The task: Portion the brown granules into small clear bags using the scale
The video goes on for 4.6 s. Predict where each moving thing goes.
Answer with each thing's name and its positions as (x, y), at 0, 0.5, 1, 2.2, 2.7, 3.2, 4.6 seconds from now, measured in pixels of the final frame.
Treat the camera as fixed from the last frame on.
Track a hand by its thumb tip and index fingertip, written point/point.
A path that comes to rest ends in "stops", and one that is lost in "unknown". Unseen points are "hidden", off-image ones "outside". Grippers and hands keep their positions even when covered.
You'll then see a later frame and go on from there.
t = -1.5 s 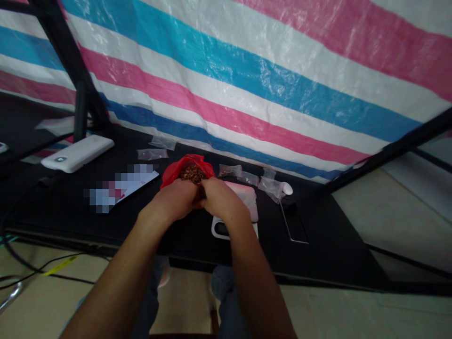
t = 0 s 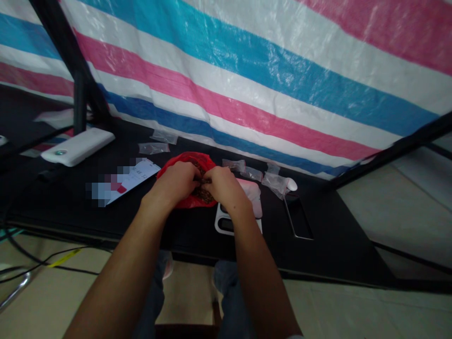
left hand: (196, 182)/(201, 182) (196, 181)/(200, 180) (200, 176)/(204, 176) (222, 180)/(226, 179) (245, 184)/(248, 183) (246, 187)/(251, 192) (250, 185)/(265, 168)
right hand: (205, 186)/(201, 184) (215, 180)/(209, 182) (260, 189)/(253, 188) (256, 189)/(250, 188) (264, 192)/(256, 189) (257, 184)/(248, 176) (262, 178)/(252, 177)

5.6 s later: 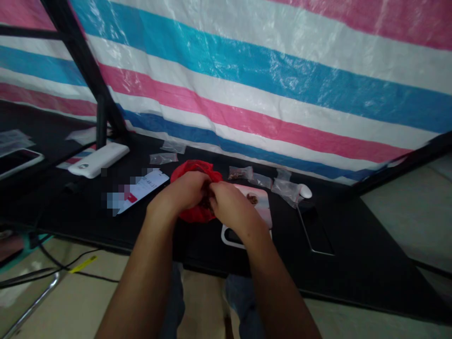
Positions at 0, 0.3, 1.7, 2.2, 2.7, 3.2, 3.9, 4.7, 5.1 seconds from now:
right hand: (214, 198)/(205, 197) (210, 199)/(204, 194) (254, 195)/(249, 196) (254, 201)/(249, 199) (257, 199)/(250, 196) (266, 202)/(261, 203) (266, 203)/(261, 205) (268, 202)/(263, 208) (260, 219)/(263, 226)

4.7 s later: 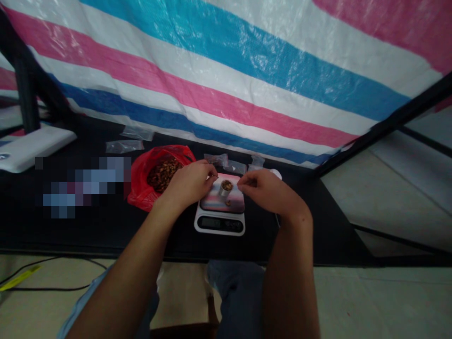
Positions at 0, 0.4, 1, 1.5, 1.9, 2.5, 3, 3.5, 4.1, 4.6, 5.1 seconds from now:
left hand: (214, 176)/(216, 179) (226, 180)/(225, 182) (206, 198)/(208, 201) (221, 199)/(217, 201) (226, 199)/(222, 196) (227, 184)/(227, 185) (221, 184)/(219, 186) (179, 211)/(187, 212) (227, 185)/(231, 188) stops
right hand: (239, 187)/(235, 193) (232, 204)/(234, 210) (238, 204)/(237, 209) (232, 183)/(233, 184) (238, 183)/(230, 184) (230, 180)/(222, 181) (233, 180)/(230, 180) (229, 177)/(228, 178) (233, 170)/(229, 171) (238, 171)/(236, 176) (210, 230)/(202, 237)

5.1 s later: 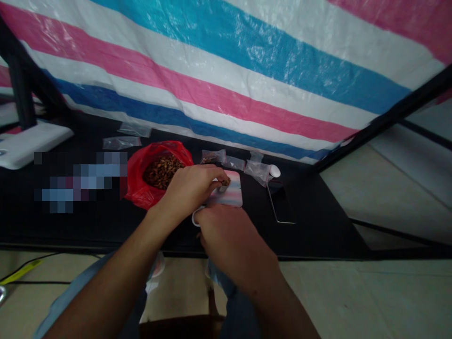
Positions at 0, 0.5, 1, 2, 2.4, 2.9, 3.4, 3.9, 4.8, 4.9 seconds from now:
small clear zip bag with brown granules: (213, 157) (213, 157) (213, 157) (213, 157) (220, 155) (201, 135) (196, 178) (204, 182) (201, 175) (201, 174)
small clear measuring cup: (223, 185) (223, 185) (223, 185) (223, 185) (223, 185) (223, 185) (222, 183) (217, 181) (208, 169) (208, 165)
left hand: (222, 181)/(227, 182) (215, 179)/(222, 177) (198, 169)/(202, 166) (207, 165)/(212, 165) (218, 163)/(229, 156) (209, 128)/(209, 130) (205, 188)/(208, 176) (209, 191)/(215, 170) (210, 188)/(213, 160) (210, 187)/(211, 157)
right hand: (207, 224)/(199, 231) (201, 227)/(194, 238) (230, 179)/(223, 183) (237, 171)/(229, 172) (239, 165)/(234, 164) (241, 176)/(236, 169) (225, 192)/(225, 179) (222, 188)/(219, 180) (210, 174)/(200, 166) (209, 171)/(200, 160)

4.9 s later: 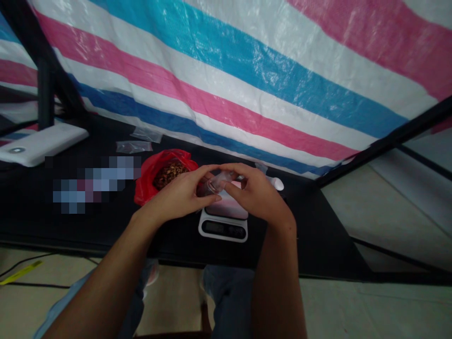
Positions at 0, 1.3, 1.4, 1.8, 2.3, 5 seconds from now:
small clear zip bag with brown granules: (212, 185) (202, 182) (206, 181) (205, 182) (206, 182) (214, 153)
small clear measuring cup: (225, 179) hidden hidden hidden hidden (230, 195)
left hand: (219, 198)/(221, 168) (216, 192)/(212, 181) (214, 187)/(212, 180) (208, 172)/(205, 175) (209, 172)/(204, 175) (172, 187)/(182, 182)
right hand: (221, 183)/(212, 171) (216, 184)/(216, 187) (218, 182)/(219, 185) (220, 180)/(221, 184) (220, 179)/(221, 184) (183, 182)/(178, 184)

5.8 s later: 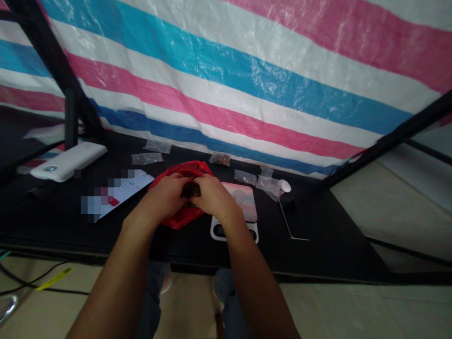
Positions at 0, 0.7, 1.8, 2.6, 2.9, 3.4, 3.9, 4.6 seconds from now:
left hand: (186, 196)/(197, 188) (187, 188)/(191, 189) (196, 190)/(199, 190) (224, 191)/(228, 191) (235, 190)/(239, 191) (241, 193)/(251, 188) (188, 193)/(198, 186) (188, 192)/(196, 190)
right hand: (193, 197)/(189, 188) (197, 192)/(192, 192) (245, 197)/(238, 196) (241, 195)/(237, 192) (252, 202)/(249, 205) (252, 191)/(247, 195) (225, 182)/(215, 184) (203, 194)/(198, 195)

